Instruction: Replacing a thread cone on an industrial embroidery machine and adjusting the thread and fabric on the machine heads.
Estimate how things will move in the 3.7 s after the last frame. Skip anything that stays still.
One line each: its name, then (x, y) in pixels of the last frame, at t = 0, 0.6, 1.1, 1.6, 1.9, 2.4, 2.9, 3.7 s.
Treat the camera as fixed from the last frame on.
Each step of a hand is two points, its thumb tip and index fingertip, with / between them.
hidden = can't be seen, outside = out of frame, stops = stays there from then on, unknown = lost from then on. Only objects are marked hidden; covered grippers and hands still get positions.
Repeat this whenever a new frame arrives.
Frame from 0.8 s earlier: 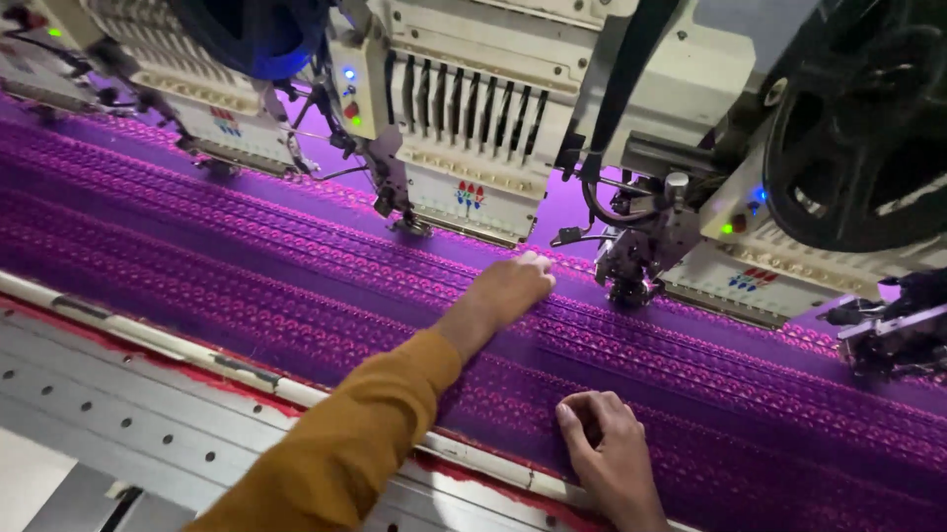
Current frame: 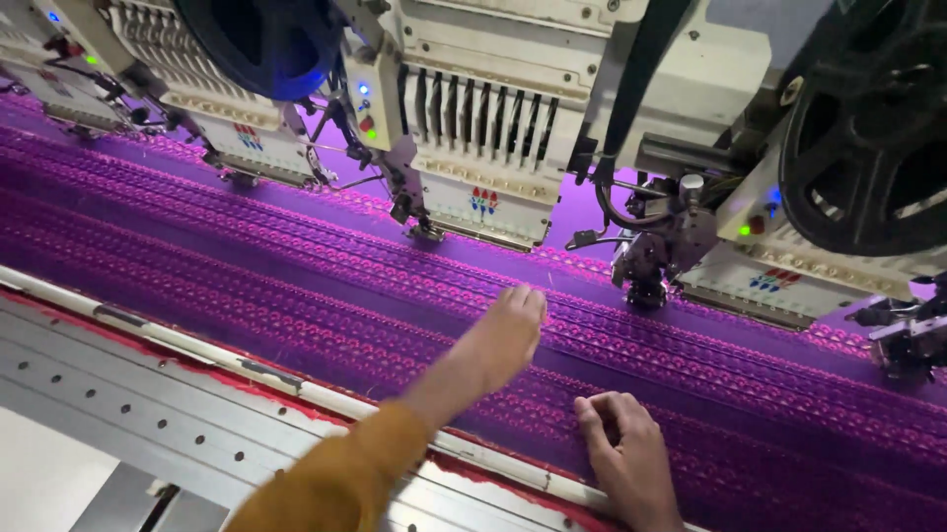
left hand: (530, 327)/(537, 319) (558, 504)/(544, 498) outside unknown
right hand: (580, 405)/(581, 421) (591, 479)/(585, 476) outside unknown

